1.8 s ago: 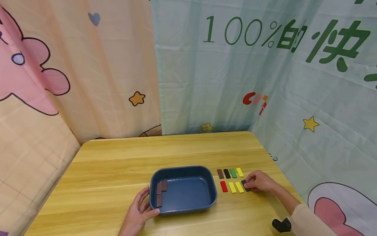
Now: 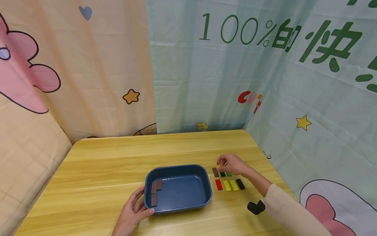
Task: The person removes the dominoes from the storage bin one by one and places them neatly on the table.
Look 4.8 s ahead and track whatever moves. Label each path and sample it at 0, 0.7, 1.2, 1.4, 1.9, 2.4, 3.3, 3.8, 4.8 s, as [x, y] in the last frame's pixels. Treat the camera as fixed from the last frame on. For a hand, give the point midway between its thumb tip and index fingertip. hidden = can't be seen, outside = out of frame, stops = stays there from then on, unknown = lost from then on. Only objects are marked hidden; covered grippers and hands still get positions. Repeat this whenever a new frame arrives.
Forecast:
brown domino: [159, 184] [159, 184] [159, 184] [159, 184] [159, 184] [159, 184] [163, 192] [162, 189] [171, 180]
right hand: [217, 169] [200, 168] [192, 169] [187, 170] [171, 177] [159, 185] [160, 192] [163, 191] [170, 182]

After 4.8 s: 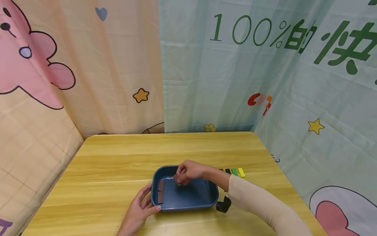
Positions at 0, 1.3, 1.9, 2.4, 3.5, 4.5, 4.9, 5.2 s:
brown domino: [177, 179] [207, 175] [225, 186] [230, 202] stops
right hand: [176, 181] [206, 176] [225, 188] [229, 203] [228, 198] [195, 173] [178, 174] [169, 179]

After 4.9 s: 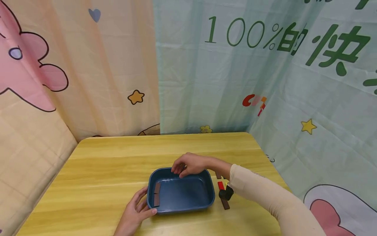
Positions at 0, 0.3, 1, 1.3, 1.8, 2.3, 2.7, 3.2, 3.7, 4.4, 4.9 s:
brown domino: [157, 187] [157, 187] [157, 187] [158, 188] [159, 189] [159, 187] [163, 178] [173, 174] [188, 171] [212, 173] [222, 181]
right hand: [174, 176] [165, 181] [155, 190] [156, 192] [158, 195] [159, 189] [163, 182] [173, 177] [189, 174] [212, 177] [221, 184]

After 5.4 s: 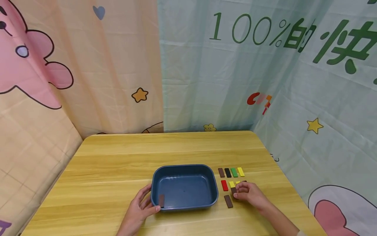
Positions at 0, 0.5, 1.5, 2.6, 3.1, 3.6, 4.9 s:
brown domino: [234, 191] [238, 200] stops
right hand: [233, 194] [237, 201] [239, 196] [207, 173] [189, 169] [175, 174] [159, 202]

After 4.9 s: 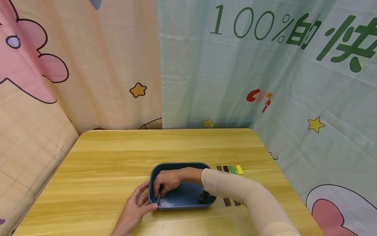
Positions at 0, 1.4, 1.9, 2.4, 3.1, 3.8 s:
brown domino: [159, 197] [173, 181] [185, 177] [195, 175] [215, 177] [235, 187]
right hand: [156, 199] [172, 182] [184, 178] [196, 178] [215, 181] [233, 190]

